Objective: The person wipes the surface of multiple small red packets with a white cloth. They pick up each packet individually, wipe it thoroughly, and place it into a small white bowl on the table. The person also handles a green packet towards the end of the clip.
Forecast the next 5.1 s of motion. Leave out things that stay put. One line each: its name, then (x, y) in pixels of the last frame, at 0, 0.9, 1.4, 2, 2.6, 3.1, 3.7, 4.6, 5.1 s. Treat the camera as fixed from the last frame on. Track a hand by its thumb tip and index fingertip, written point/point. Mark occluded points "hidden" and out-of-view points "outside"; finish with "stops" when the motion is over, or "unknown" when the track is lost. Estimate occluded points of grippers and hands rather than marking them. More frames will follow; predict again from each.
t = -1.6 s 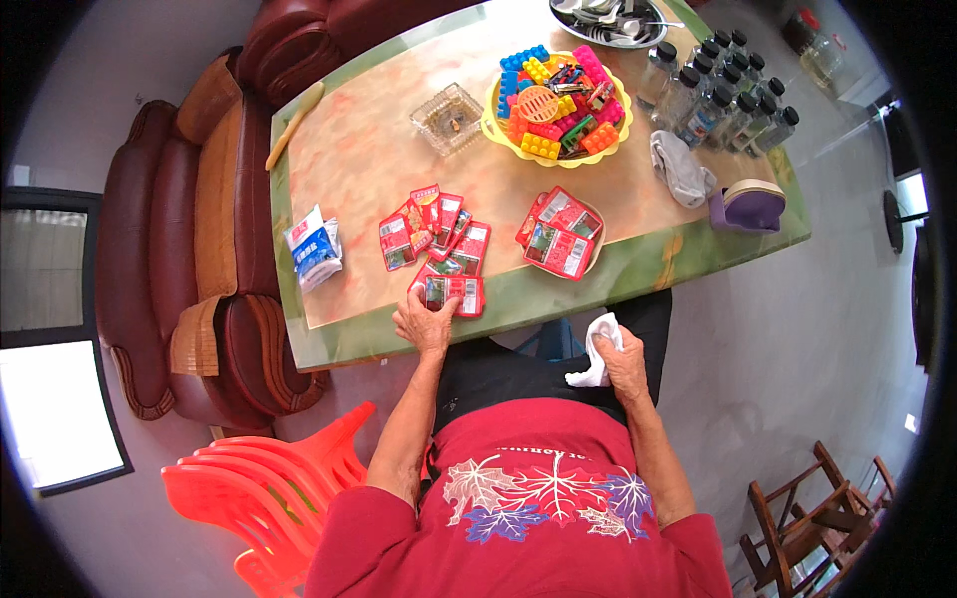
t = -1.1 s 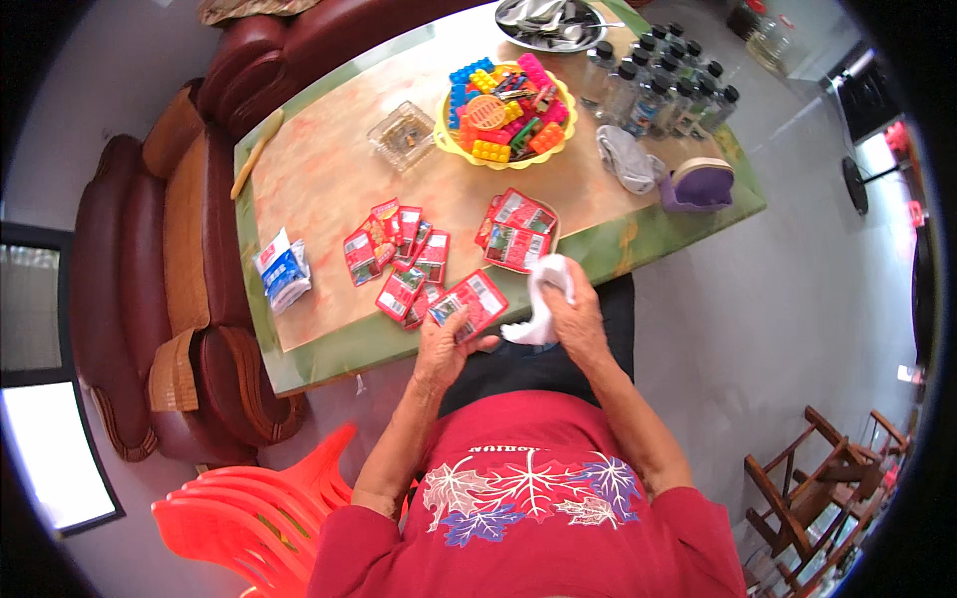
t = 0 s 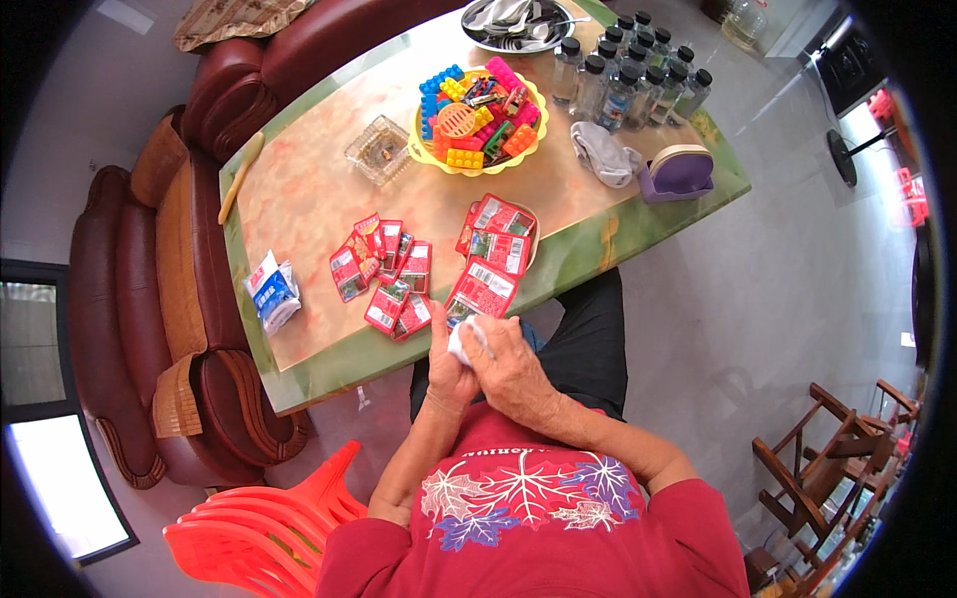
white cloth: (465, 339) (498, 296) (471, 290) (513, 293) (493, 279) (473, 328) (477, 376) (523, 329) (517, 336)
small red packet: (481, 296) (475, 297) (477, 316) (483, 332) (490, 348) (480, 322) (481, 323) (462, 325) (484, 349)
left hand: (431, 305)/(486, 297) (435, 303)/(473, 281) (445, 305)/(483, 284) (440, 301)/(471, 291) (457, 309)/(495, 291) (453, 298)/(492, 273) (454, 301)/(481, 274) (424, 298)/(454, 278) (444, 306)/(464, 296)
right hand: (479, 361)/(467, 326) (498, 319)/(494, 285) (486, 303)/(475, 275) (508, 313)/(505, 281) (487, 301)/(488, 274) (481, 346)/(470, 319) (483, 388)/(469, 360) (523, 355)/(516, 317) (510, 350)/(508, 334)

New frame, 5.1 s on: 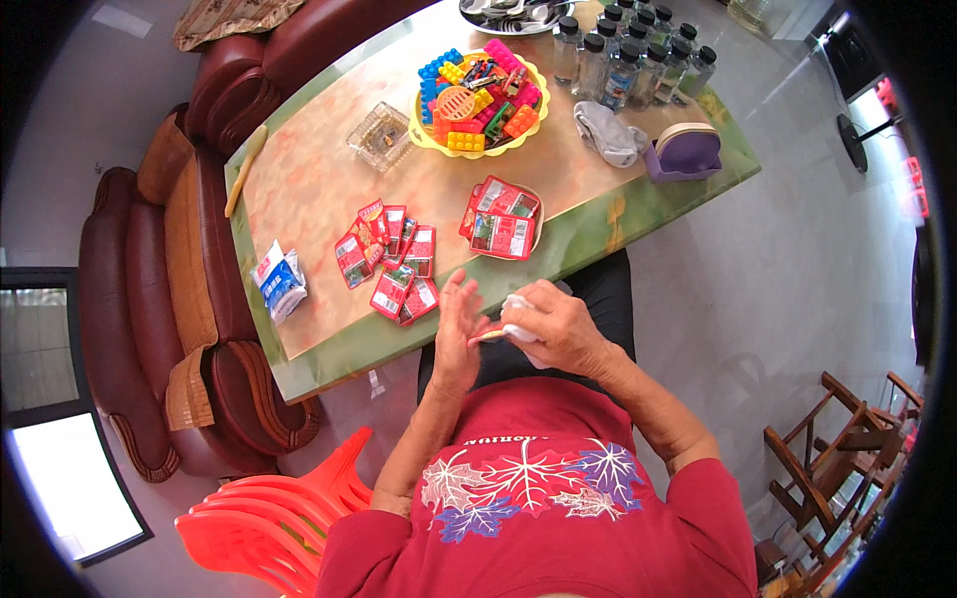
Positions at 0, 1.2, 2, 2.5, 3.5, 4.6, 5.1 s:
white cloth: (520, 320) (541, 308) (576, 325) (576, 325) (580, 325) (479, 320) (496, 310)
small red packet: (487, 333) (499, 306) (504, 267) (521, 223) stops
small red packet: (393, 292) (393, 292) (393, 292) (393, 292) (394, 291) (504, 299) (488, 296)
left hand: (447, 290)/(468, 280) (481, 303)/(493, 285) (485, 267)/(490, 261) (503, 215)/(498, 199) (400, 299)/(377, 296) (447, 297)/(495, 284) (463, 291)/(485, 274)
right hand: (513, 334)/(511, 317) (523, 302)/(514, 289) (565, 313)/(565, 310) (569, 312)/(568, 310) (571, 310)/(572, 311) (483, 342)/(475, 315) (502, 333)/(498, 298)

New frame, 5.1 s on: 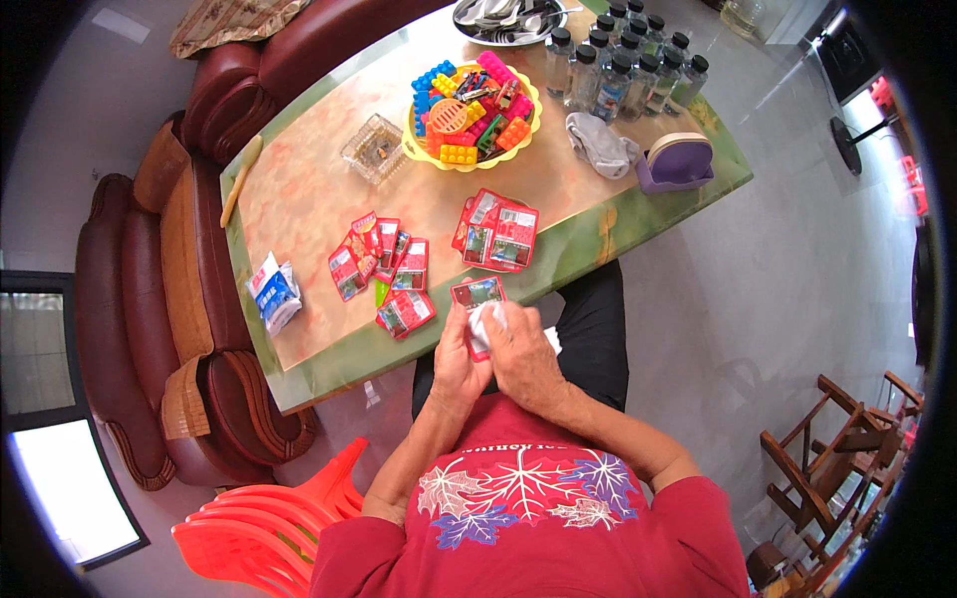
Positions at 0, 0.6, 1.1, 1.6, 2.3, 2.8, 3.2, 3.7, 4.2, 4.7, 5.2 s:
white cloth: (487, 323) (519, 294) (504, 341) (485, 311) (446, 339) (472, 288) (465, 299) (467, 359) (515, 355) stops
small red packet: (480, 309) (479, 324) (464, 322) (465, 309) (455, 300) (454, 310) (448, 332) (444, 313) (482, 215) (488, 212) (478, 220)
left hand: (455, 304)/(477, 287) (466, 311)/(467, 294) (461, 308)/(455, 297) (458, 299)/(450, 277) (409, 300)/(474, 270) (435, 299)/(468, 276) (419, 307)/(452, 280) (411, 296)/(445, 279) (500, 236)/(456, 209) (512, 222)/(467, 196) (450, 272)/(404, 255)
right hand: (494, 346)/(489, 312) (518, 278)/(501, 275) (496, 351)/(489, 339) (481, 319)/(473, 289) (458, 360)/(443, 329) (480, 312)/(480, 273) (468, 327)/(457, 291) (472, 379)/(458, 358) (513, 359)/(501, 345) stops

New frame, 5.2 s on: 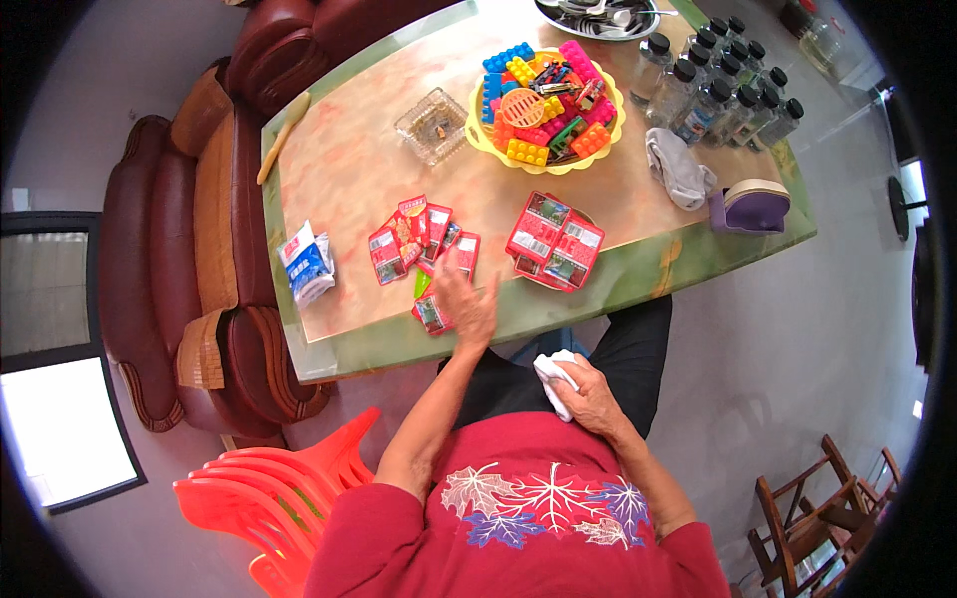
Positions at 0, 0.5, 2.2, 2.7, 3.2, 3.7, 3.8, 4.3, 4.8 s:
white cloth: (555, 377) (555, 382) (515, 348) (526, 367) (492, 339) (503, 365) (508, 365) (502, 359) (558, 319)
small red packet: (432, 312) (451, 307) (507, 343) (509, 338) (508, 332) (497, 333) (503, 333) (497, 323) (528, 332)
left hand: (497, 273)/(451, 249) (458, 319)/(429, 296) (466, 315)/(528, 298) (462, 313)/(517, 288) (459, 318)/(531, 296) (449, 311)/(512, 286) (458, 311)/(517, 289) (468, 309)/(506, 301) (516, 321)/(500, 303)
right hand: (553, 383)/(546, 365) (555, 387)/(546, 367) (529, 369)/(516, 341) (530, 393)/(524, 362) (502, 361)/(491, 334) (512, 387)/(497, 362) (524, 382)/(506, 356) (511, 383)/(498, 357) (536, 336)/(540, 302)

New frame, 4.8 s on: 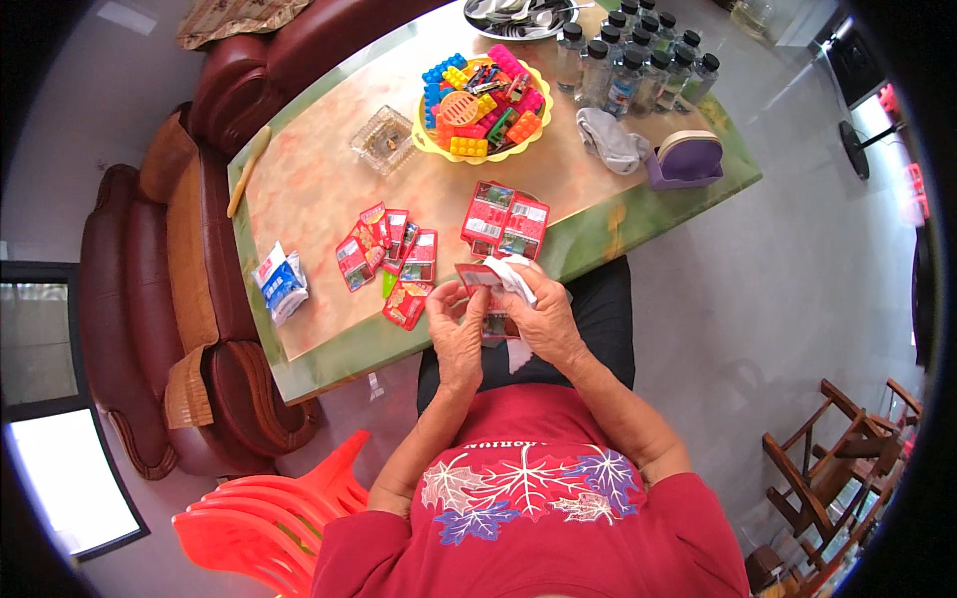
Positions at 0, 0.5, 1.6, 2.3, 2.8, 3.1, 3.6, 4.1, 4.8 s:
white cloth: (511, 280) (479, 273) (471, 285) (494, 310) (478, 277) (459, 331) (481, 283) (506, 326) (492, 281)
small red packet: (484, 290) (467, 324) (462, 318) (456, 297) (465, 302) (459, 292) (467, 304) (478, 305) (477, 298)
left hand: (476, 293)/(460, 281) (424, 307)/(472, 269) (415, 296)/(476, 267) (435, 289)/(463, 261) (443, 294)/(475, 270) (404, 297)/(474, 266) (436, 294)/(478, 272) (470, 299)/(478, 282) (477, 306)/(478, 283)
right hand: (494, 297)/(493, 267) (476, 294)/(475, 257) (473, 311)/(467, 277) (496, 343)/(494, 297) (487, 300)/(479, 267) (472, 355)/(453, 326) (490, 305)/(480, 271) (501, 321)/(489, 309) (498, 309)/(490, 270)

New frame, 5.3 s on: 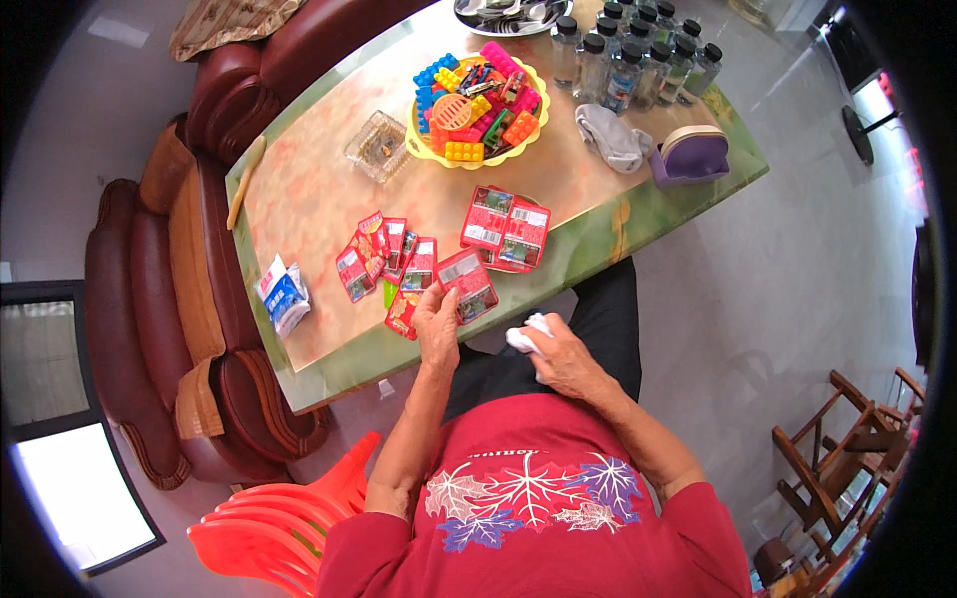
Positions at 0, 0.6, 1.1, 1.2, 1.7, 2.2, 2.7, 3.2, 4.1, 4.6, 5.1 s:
white cloth: (528, 335) (591, 335) (594, 336) (593, 336) (595, 334) (487, 295) (506, 297) (476, 300) (473, 299) (504, 326) (500, 344)
small red packet: (467, 286) (523, 233) stops
small red packet: (402, 314) (402, 314) (402, 314) (402, 314) (409, 336) (473, 331) (495, 343) (480, 346) (477, 342) (478, 322) (482, 321)
left hand: (456, 290)/(453, 279) (507, 231)/(499, 226) (465, 262)/(435, 252) (437, 289)/(400, 284) (416, 332)/(404, 325) (457, 308)/(474, 291) (473, 314)/(502, 297) (443, 309)/(487, 285) (431, 310)/(485, 282) (452, 307)/(486, 289) (450, 308)/(490, 289)
right hand: (535, 355)/(523, 335) (595, 332)/(592, 311) (600, 329)/(598, 308) (599, 328)/(598, 309) (600, 327)/(598, 307) (487, 303)/(474, 269) (505, 324)/(494, 297) (482, 327)/(469, 301) (480, 328)/(469, 297) (518, 349)/(503, 323) (509, 369)/(497, 343)

